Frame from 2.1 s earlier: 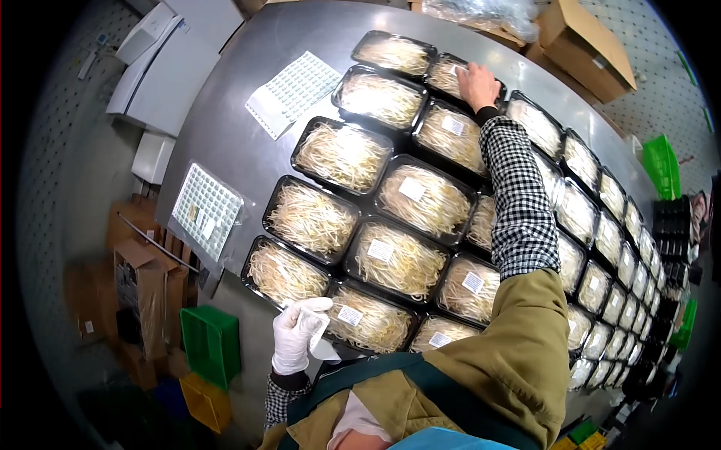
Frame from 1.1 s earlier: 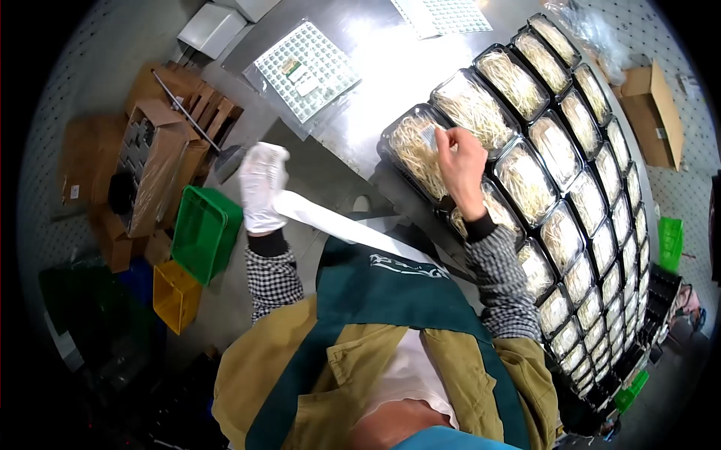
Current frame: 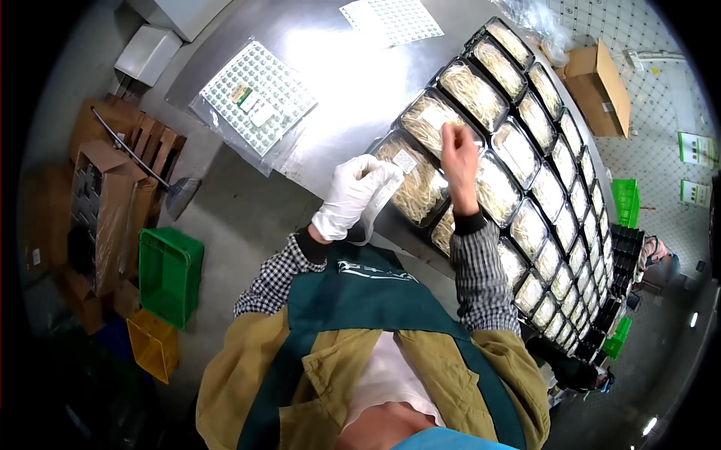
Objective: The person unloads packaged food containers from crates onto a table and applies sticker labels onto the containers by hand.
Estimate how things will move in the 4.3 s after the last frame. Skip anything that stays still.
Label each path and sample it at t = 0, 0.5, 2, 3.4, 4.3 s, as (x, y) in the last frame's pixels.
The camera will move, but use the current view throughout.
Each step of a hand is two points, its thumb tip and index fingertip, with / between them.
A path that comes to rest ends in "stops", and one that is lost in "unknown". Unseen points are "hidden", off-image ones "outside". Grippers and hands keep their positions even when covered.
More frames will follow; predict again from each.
white label backing strip: (380, 201) (392, 190) (345, 329) (385, 369) (385, 349)
left hand: (388, 172)/(393, 173) (418, 159)/(421, 156) (332, 313)/(332, 300) (367, 375)/(368, 369) outside
right hand: (443, 131)/(445, 131) (475, 75)/(483, 78) (406, 114)/(405, 99) (370, 365)/(374, 357) (374, 350)/(377, 340)

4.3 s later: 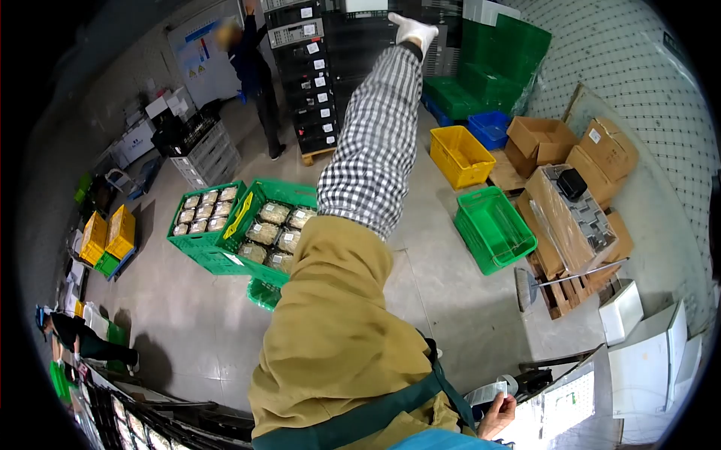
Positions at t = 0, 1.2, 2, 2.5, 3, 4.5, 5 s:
white label backing strip: (484, 395) hidden (565, 344) (564, 375) (547, 365) (500, 370) hidden
left hand: (442, 44)/(420, 22) (554, 343)/(554, 347) (595, 303)/(589, 310) (588, 348)/(583, 352) (557, 357)/(555, 357) (543, 324)/(543, 329) (521, 408)/(521, 390)
right hand: (503, 393)/(501, 396) (577, 368)/(570, 370) outside outside outside (516, 382)/(512, 381) (512, 405)/(505, 405)

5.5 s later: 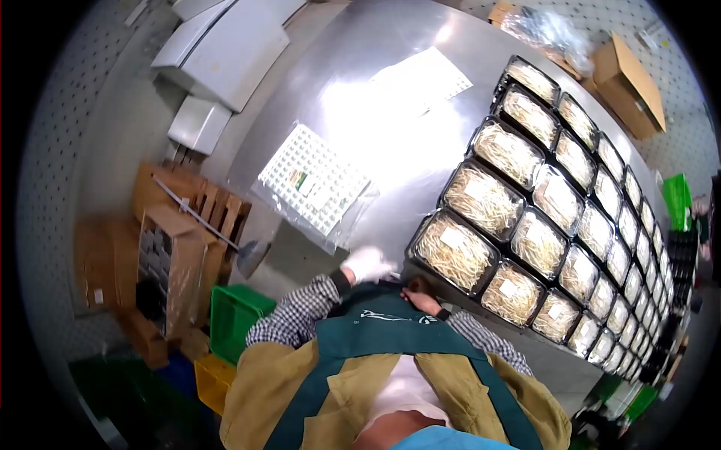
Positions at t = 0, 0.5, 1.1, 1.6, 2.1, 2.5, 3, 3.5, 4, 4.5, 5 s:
sheet of green round stickers: (422, 82) (443, 61) (530, 276) outside outside (562, 447) (606, 409) (624, 405) (624, 408) (641, 385) (652, 358)
left hand: (399, 259)/(385, 268) (442, 81)/(434, 83) (559, 223)/(554, 215) outside outside outside (618, 409)/(620, 405) (628, 402)/(629, 400) (632, 401)/(631, 400) (652, 382)/(653, 378) (667, 357)/(667, 352)
right hand: (403, 289)/(405, 289) (441, 300)/(437, 301) (461, 373)/(459, 372) outside outside outside (605, 423)/(604, 422) (631, 409)/(636, 405) (636, 406)/(639, 404) (647, 369)/(653, 368) (657, 353)/(662, 351)

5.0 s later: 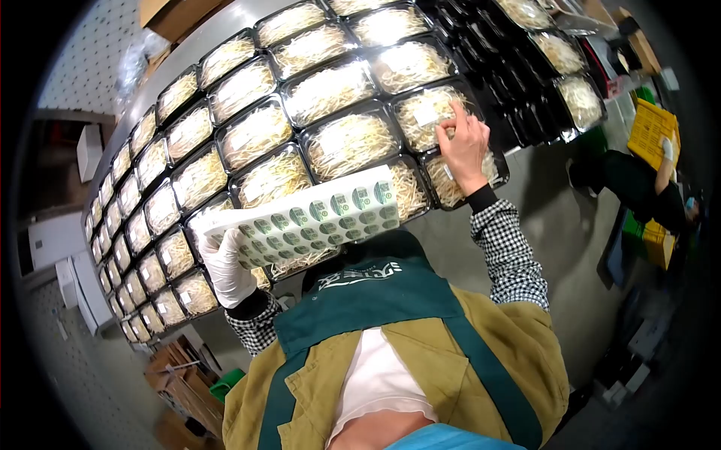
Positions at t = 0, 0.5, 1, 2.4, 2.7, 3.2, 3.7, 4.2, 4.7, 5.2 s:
sheet of green round stickers: (315, 219) (330, 199) (314, 231) (304, 245) (297, 238) (295, 258) (278, 361) (262, 391) (291, 368) (263, 339)
left hand: (230, 229)/(229, 215) (262, 223)/(253, 211) (265, 250)/(248, 236) (238, 262)/(236, 259) (228, 266)/(229, 264) (244, 280)/(238, 277) (238, 358)/(237, 354) (236, 376)/(238, 380) (256, 360)/(252, 352) (230, 343)/(224, 333)
right hand: (444, 127)/(455, 104) (415, 74)/(422, 73) (365, 169)/(360, 167) (387, 30)/(391, 12) (366, 2)/(370, 2) (302, 118)/(298, 119) (278, 310)/(266, 300) (263, 370)/(237, 366) (354, 255)/(369, 234) (334, 186)/(347, 162)

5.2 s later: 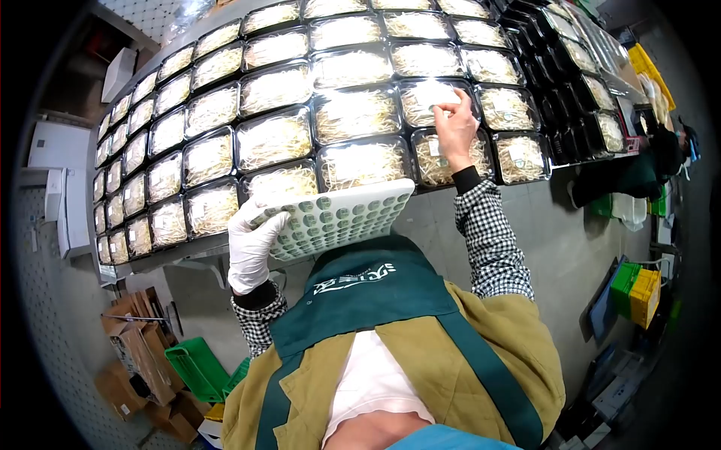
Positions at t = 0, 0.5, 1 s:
sheet of green round stickers: (336, 220) (337, 170) (309, 176)
left hand: (285, 217)/(281, 202) (285, 164)/(281, 143) (262, 159)/(264, 155)
right hand: (439, 110)/(457, 94) (423, 60)/(430, 60) (350, 133)/(352, 126)

